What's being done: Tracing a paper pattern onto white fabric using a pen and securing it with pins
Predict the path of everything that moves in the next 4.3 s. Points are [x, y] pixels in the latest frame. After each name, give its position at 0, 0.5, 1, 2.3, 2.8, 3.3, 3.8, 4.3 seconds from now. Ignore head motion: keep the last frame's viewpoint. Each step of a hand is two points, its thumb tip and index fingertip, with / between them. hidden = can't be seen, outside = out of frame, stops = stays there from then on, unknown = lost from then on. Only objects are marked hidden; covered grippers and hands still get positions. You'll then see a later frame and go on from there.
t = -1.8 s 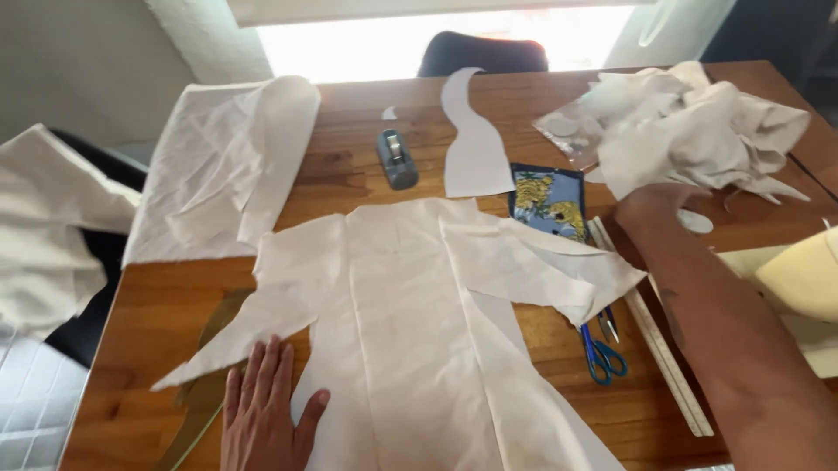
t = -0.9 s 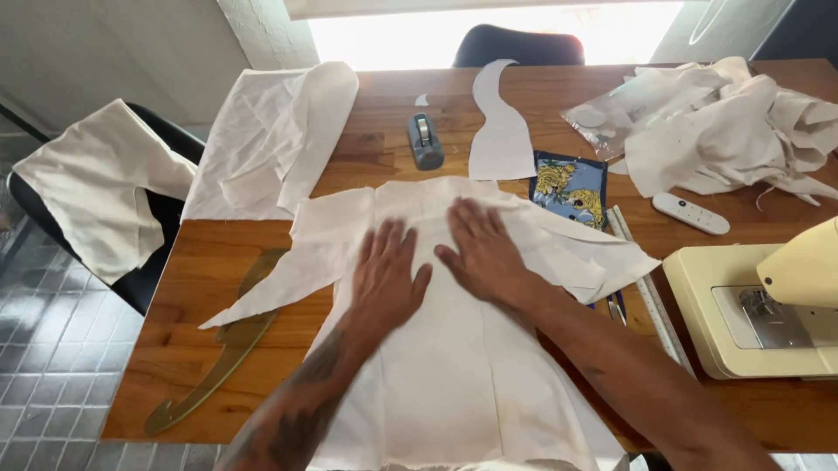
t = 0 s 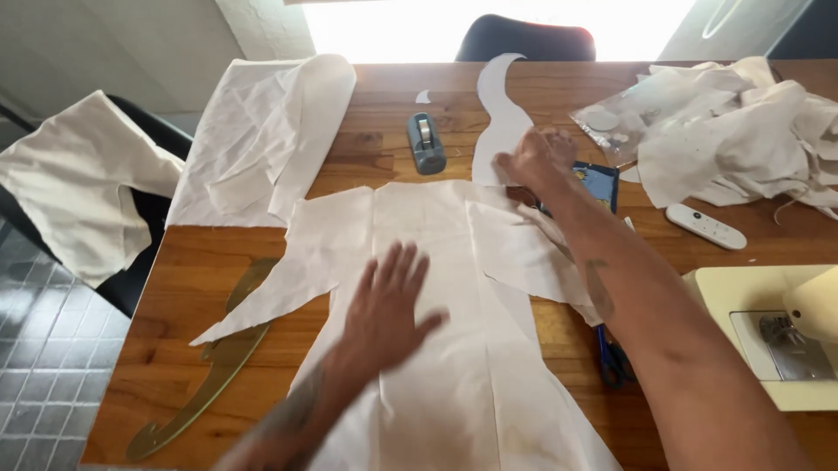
curved white paper pattern: [504, 128] [500, 129] [453, 307] [438, 345] stops
left hand: [448, 312]/[425, 255] [459, 392]/[433, 319] [409, 359]/[397, 311] [402, 421]/[381, 355] outside/[367, 427] outside [369, 463]/outside [364, 448]/[377, 469]
right hand: [496, 158]/[530, 147] [546, 117]/[543, 122] [512, 333]/[510, 334] [576, 212]/[576, 207] [594, 192]/[594, 197] [468, 265]/[454, 262] [354, 395]/[358, 405] [358, 386]/[359, 398]

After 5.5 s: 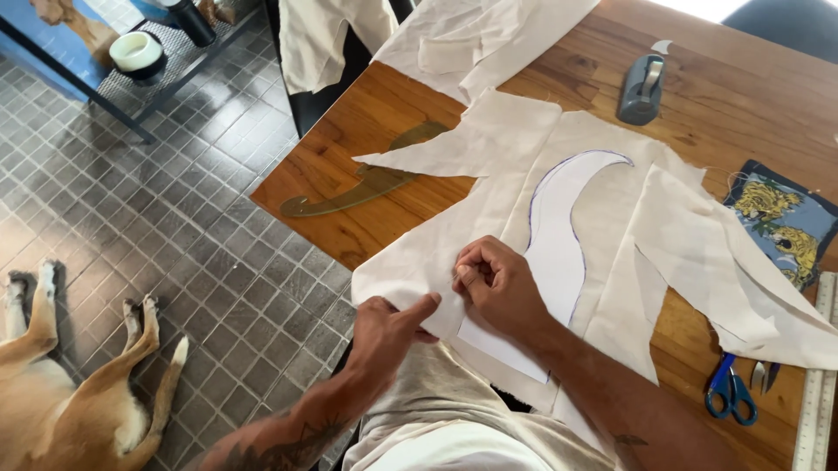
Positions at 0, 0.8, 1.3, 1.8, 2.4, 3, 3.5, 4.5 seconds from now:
small sewing pin: [454, 272] [452, 275] [459, 267] [462, 262] [466, 256] [462, 260] [454, 268] [451, 272]
left hand: [442, 297]/[417, 334] [441, 300]/[432, 323] [420, 308]/[406, 326] [418, 300]/[413, 317] [416, 285]/[427, 303] [458, 279]/[431, 266] [439, 284]/[414, 289] [415, 271]/[417, 317]
right hand: [463, 268]/[466, 280] [459, 270]/[457, 285] [464, 260]/[461, 280] [474, 253]/[467, 262] [480, 248]/[469, 258] [474, 251]/[467, 263] [463, 259]/[458, 273] [458, 267]/[456, 275]

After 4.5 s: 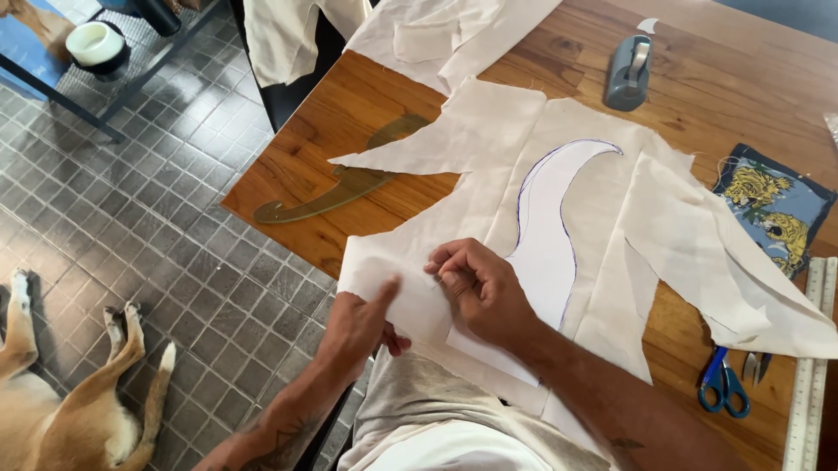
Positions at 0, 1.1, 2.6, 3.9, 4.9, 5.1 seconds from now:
left hand: [399, 276]/[403, 323] [440, 288]/[389, 288] [427, 298]/[411, 281] [499, 284]/[522, 220] [517, 357]/[566, 270] [516, 356]/[565, 270]
right hand: [442, 271]/[441, 279] [437, 278]/[439, 285] [434, 287]/[439, 290] [692, 213]/[722, 198] [804, 199]/[824, 198] [658, 136]/[654, 141]

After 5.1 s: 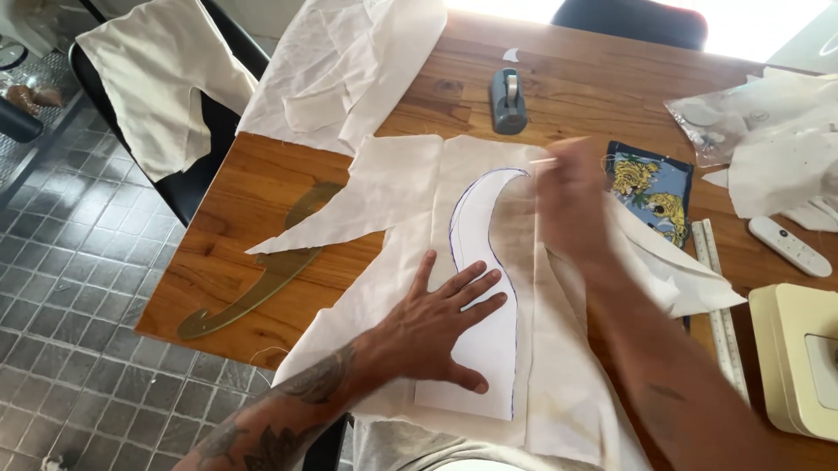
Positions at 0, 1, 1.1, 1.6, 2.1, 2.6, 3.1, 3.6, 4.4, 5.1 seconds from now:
small sewing pin: [537, 161] [461, 178] [458, 177] [453, 177] [446, 178] [448, 179] stops
left hand: [486, 393]/[506, 295] [446, 188]/[440, 165] [448, 186]/[443, 161] [450, 184]/[444, 151] [452, 184]/[446, 157] [448, 192]/[443, 146] [443, 188]/[439, 157] [433, 163]/[420, 139] [512, 262]/[516, 228] [521, 267]/[514, 214]
right hand: [546, 159]/[544, 162] [470, 172]/[468, 175] [469, 172]/[468, 176] [463, 181]/[465, 184] [460, 175]/[464, 179] [467, 174]/[467, 181] [455, 184]/[459, 183] [455, 181]/[455, 183] [631, 191]/[637, 187] [668, 180]/[670, 183]

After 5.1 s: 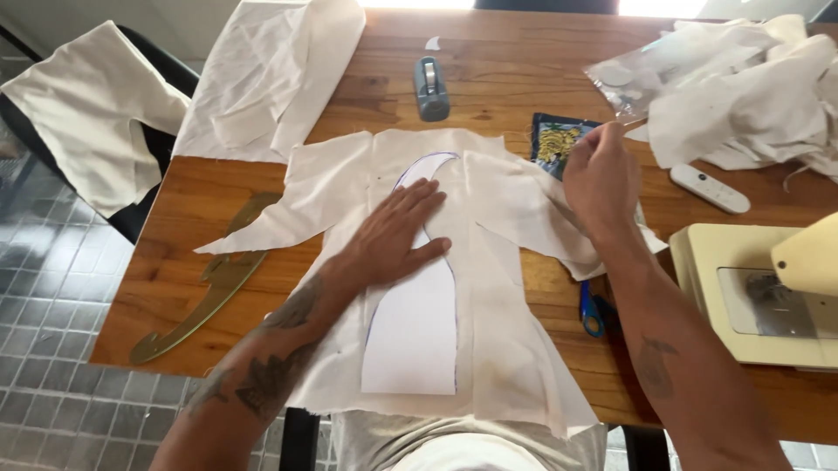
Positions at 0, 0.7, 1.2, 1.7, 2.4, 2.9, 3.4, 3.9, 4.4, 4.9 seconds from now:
small sewing pin: hidden hidden hidden [464, 163] [450, 146] stops
left hand: [453, 246]/[445, 197] [442, 291]/[432, 218] [450, 152]/[456, 139] [453, 157]/[453, 147] [446, 149]/[444, 140] [445, 146]/[443, 140] [446, 146]/[442, 138] [447, 145]/[444, 136] [448, 146]/[445, 139] [444, 141]/[446, 130]
right hand: [584, 143]/[588, 145] [474, 237]/[476, 238] [472, 197]/[476, 193] [470, 182]/[470, 177] [450, 151]/[454, 155] [455, 157]/[455, 158] [457, 155]/[459, 155] [454, 153]/[454, 151] [457, 152]/[459, 150] [449, 157]/[450, 150]

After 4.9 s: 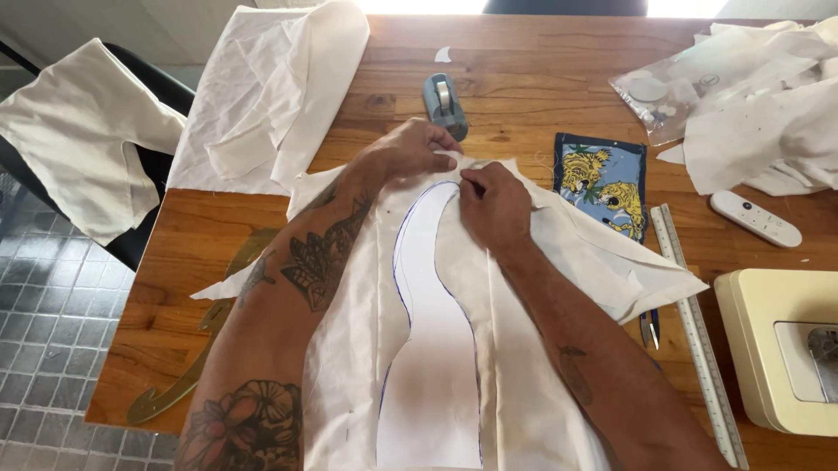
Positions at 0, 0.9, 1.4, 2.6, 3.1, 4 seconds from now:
curved white paper pattern: [432, 321] [432, 321] [432, 321] [432, 321] [435, 319] [421, 336]
left hand: [457, 165]/[459, 151] [490, 274]/[485, 231] [497, 284]/[489, 230] [469, 203]/[444, 152] [463, 214]/[460, 189] [466, 238]/[463, 200]
right hand: [462, 181]/[463, 173] [600, 173]/[598, 167] [619, 159]/[614, 164] [478, 232]/[477, 230] [476, 232]/[473, 230] [472, 230]/[474, 221]

